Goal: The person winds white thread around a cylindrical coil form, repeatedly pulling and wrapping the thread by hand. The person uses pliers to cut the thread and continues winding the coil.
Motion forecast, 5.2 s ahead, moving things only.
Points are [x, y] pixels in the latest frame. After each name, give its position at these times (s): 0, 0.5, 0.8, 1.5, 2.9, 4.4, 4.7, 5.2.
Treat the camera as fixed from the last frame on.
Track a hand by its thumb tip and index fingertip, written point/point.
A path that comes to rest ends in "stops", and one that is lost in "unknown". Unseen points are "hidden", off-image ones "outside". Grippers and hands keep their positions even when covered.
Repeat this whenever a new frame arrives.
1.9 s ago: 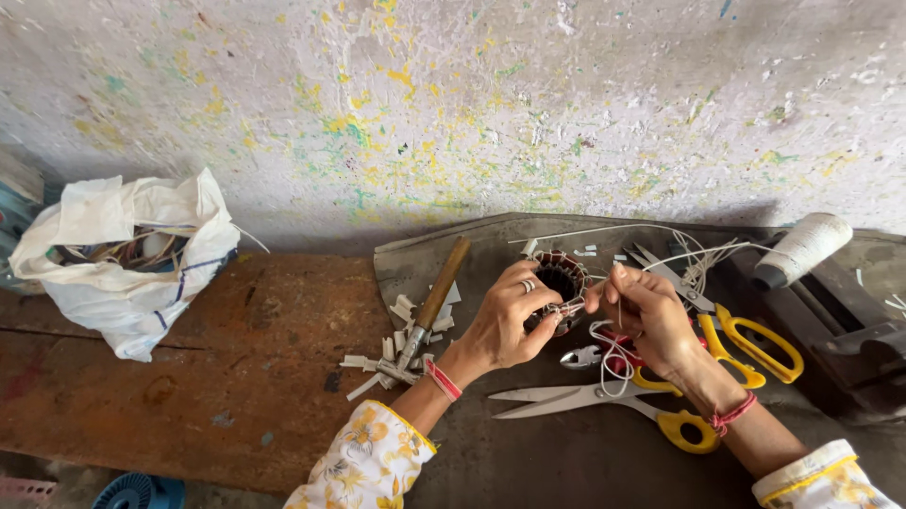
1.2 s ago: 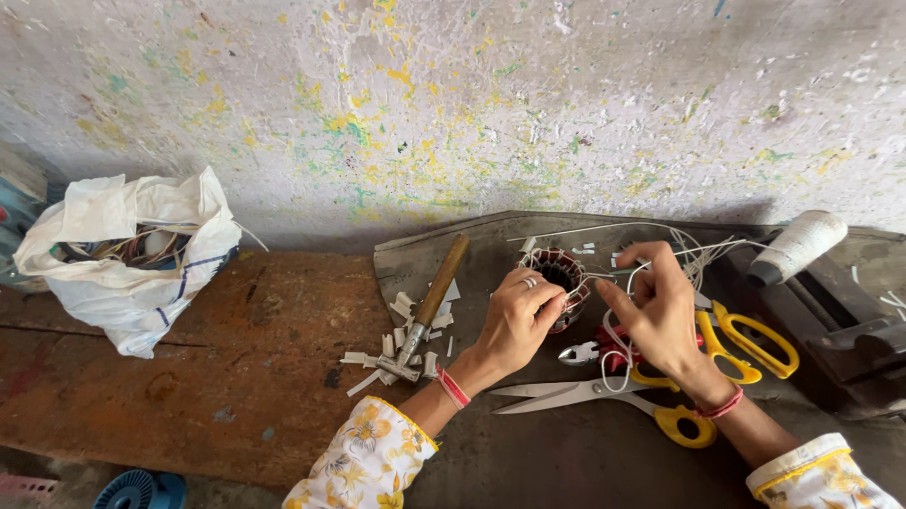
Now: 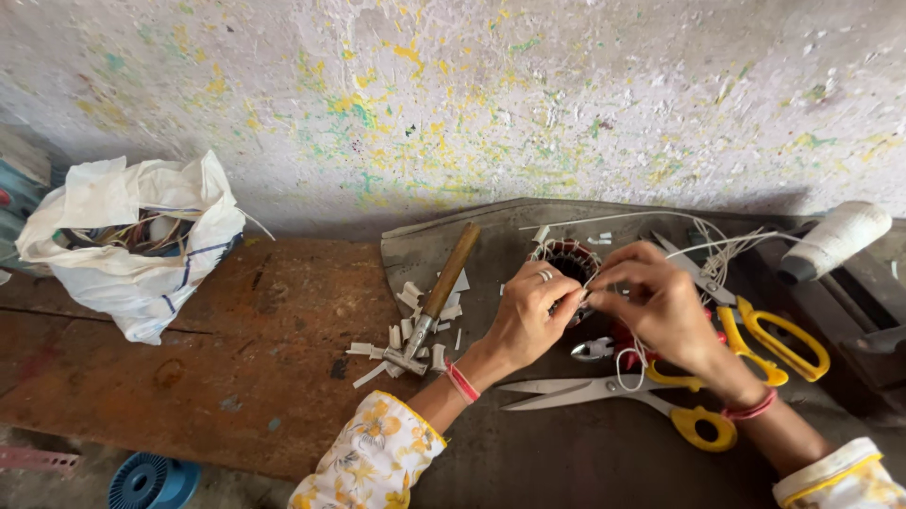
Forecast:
white thread: [627, 346] [652, 302] [651, 296] [688, 257] [661, 266] [639, 274] [632, 276] [628, 275]
right hand: [597, 299]/[597, 287] [706, 250]/[697, 239] [662, 275]/[665, 270] [733, 236]/[723, 223] [686, 283]/[694, 275] [596, 330]/[598, 328] [583, 334]/[597, 333] [584, 326]/[597, 319]

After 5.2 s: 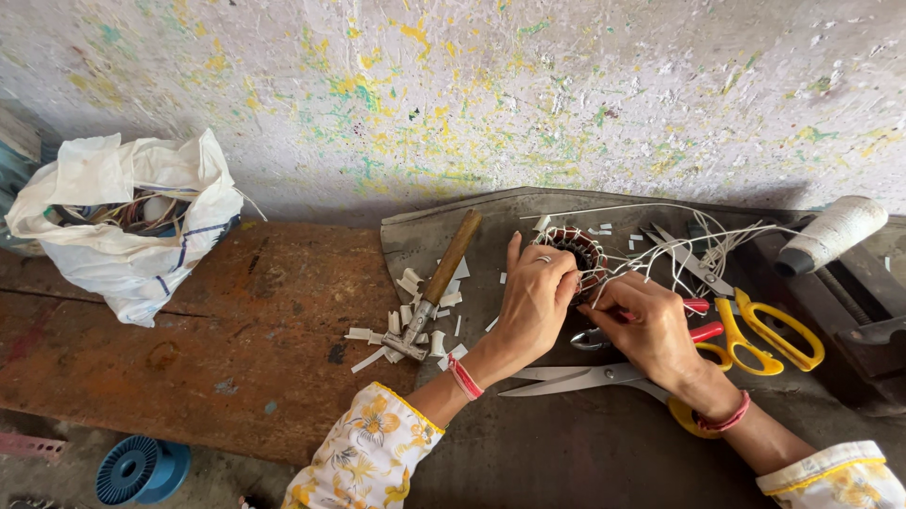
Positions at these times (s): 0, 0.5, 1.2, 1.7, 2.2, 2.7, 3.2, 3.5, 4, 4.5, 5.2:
white thread: [634, 263] [635, 260] [602, 295] [603, 290] [622, 273] [600, 287] [664, 257] [654, 261] [612, 285] [644, 282] [631, 284]
right hand: [587, 313]/[602, 306] [604, 300]/[621, 283] [590, 277]/[578, 258] [584, 275]/[575, 262] [607, 239]/[602, 229] [587, 281]/[577, 263] [733, 163]/[731, 172] [671, 224]/[659, 211] [599, 275]/[596, 266] [663, 315]/[675, 300] [639, 328]/[637, 295]

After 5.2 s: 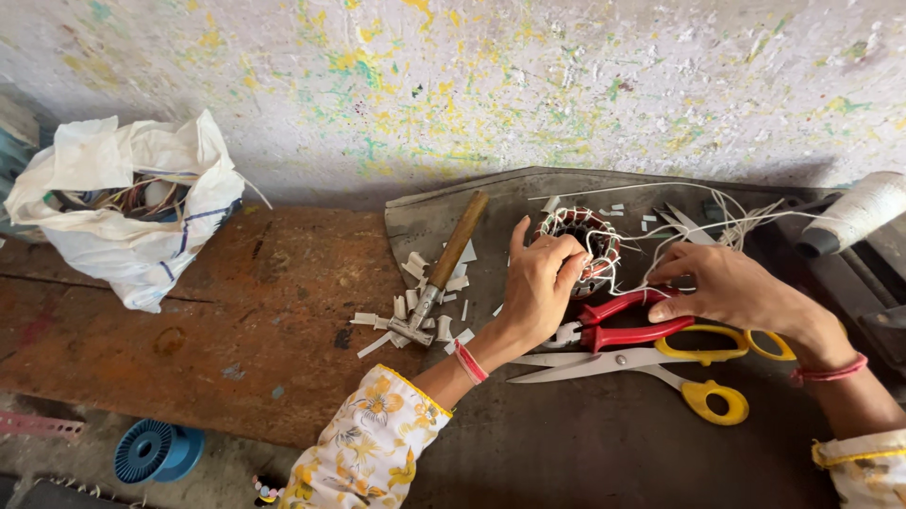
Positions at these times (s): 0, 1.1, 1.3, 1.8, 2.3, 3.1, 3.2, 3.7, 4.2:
white thread: [641, 271] [639, 273] [653, 279] [656, 279] [659, 256] [616, 260] [623, 259] [638, 264] [602, 269]
right hand: [649, 318]/[647, 283] [650, 316]/[652, 278] [667, 311]/[679, 281] [689, 314]/[688, 284] [709, 244]/[721, 236] [621, 268]/[629, 257] [641, 262]/[645, 252] [664, 243]/[663, 201] [611, 272]/[618, 257]

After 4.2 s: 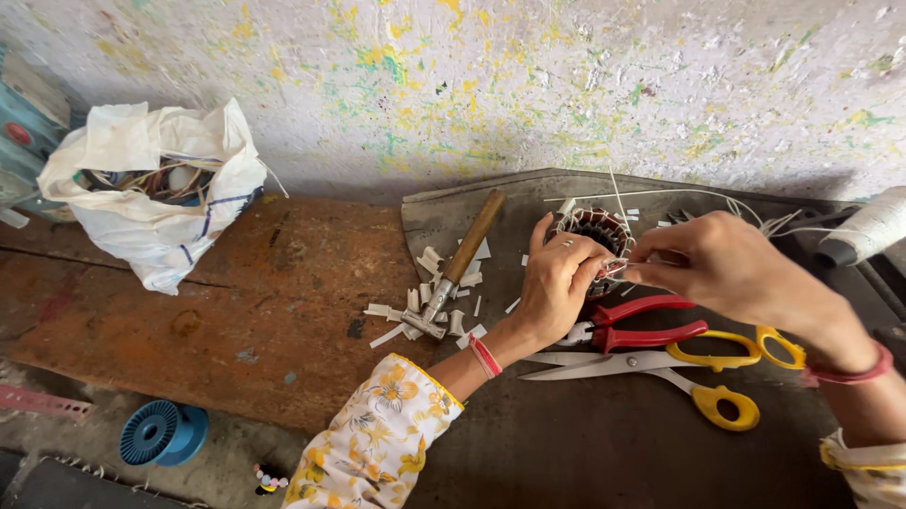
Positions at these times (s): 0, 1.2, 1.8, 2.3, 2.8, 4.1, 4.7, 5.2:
white thread: [623, 267] [750, 266] [645, 275] [640, 266] [663, 293] [658, 292] [665, 291] [658, 277]
left hand: [600, 258]/[603, 260] [602, 258]/[606, 257] [606, 259]/[608, 260] [603, 257]/[606, 260] [605, 259]/[611, 259] [612, 267]/[609, 264] [617, 269]/[611, 268] [619, 270]/[611, 266]
right hand: [632, 270]/[639, 256] [815, 245]/[817, 254] [635, 295]/[642, 281] [621, 278]/[635, 258] [659, 285]/[667, 288] [647, 283]/[636, 275] [651, 276]/[639, 269] [655, 252]/[643, 256]

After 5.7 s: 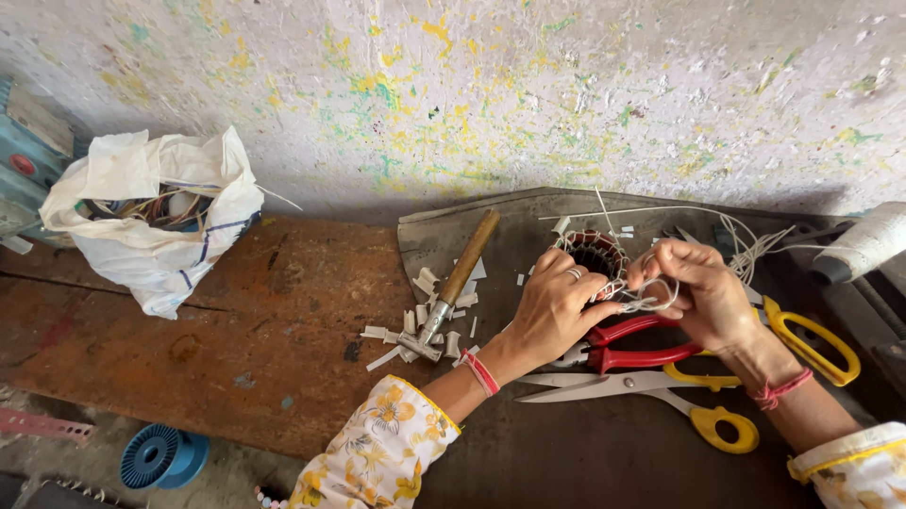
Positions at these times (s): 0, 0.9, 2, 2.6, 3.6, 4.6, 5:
white thread: [646, 294] [645, 285] [625, 285] [621, 291] [617, 293] [611, 295] [623, 309]
left hand: [619, 311]/[602, 289] [598, 302]/[587, 286] [591, 290]/[589, 285] [596, 294]/[586, 280] [596, 293]/[600, 268] [584, 291]/[584, 276] [597, 293]/[585, 283]
right hand: [663, 244]/[654, 273] [665, 231]/[659, 262] [602, 296]/[631, 284] [606, 295]/[600, 277] [607, 296]/[604, 282] [627, 278]/[624, 303] [650, 253]/[635, 291]

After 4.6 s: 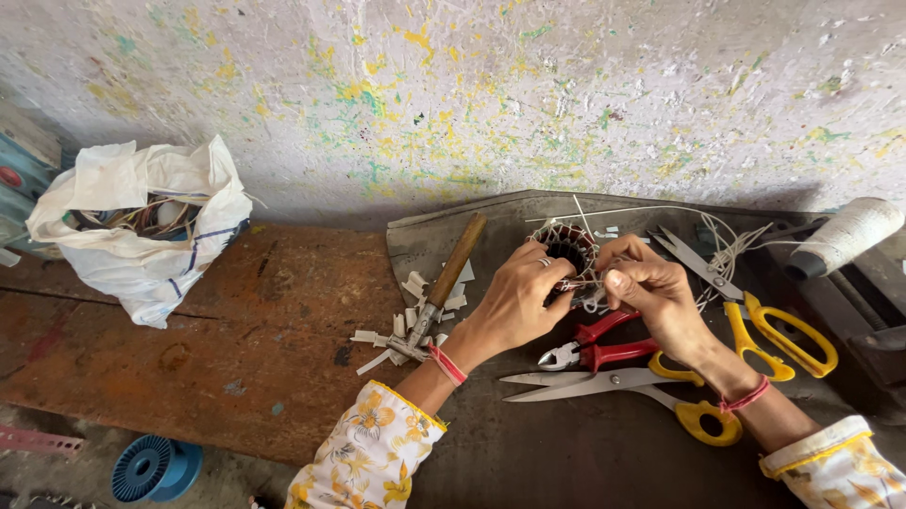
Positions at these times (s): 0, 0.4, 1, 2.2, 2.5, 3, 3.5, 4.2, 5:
white thread: [597, 294] [609, 307] [598, 322] [611, 298] [619, 292] [605, 298] [604, 316] [601, 308] [611, 306]
left hand: [571, 290]/[570, 276] [583, 292]/[572, 282] [579, 299]/[573, 281] [582, 289]/[574, 285] [578, 286]/[581, 272] [578, 293]/[572, 277] [581, 296]/[582, 291] [579, 304]/[572, 278] [582, 290]/[585, 263]
right hand: [613, 277]/[610, 301] [634, 252]/[620, 289] [602, 278]/[601, 318] [624, 226]/[614, 262] [629, 221]/[618, 258] [612, 235]/[603, 273] [612, 250]/[602, 287] [610, 247]/[601, 287] [624, 256]/[609, 286]

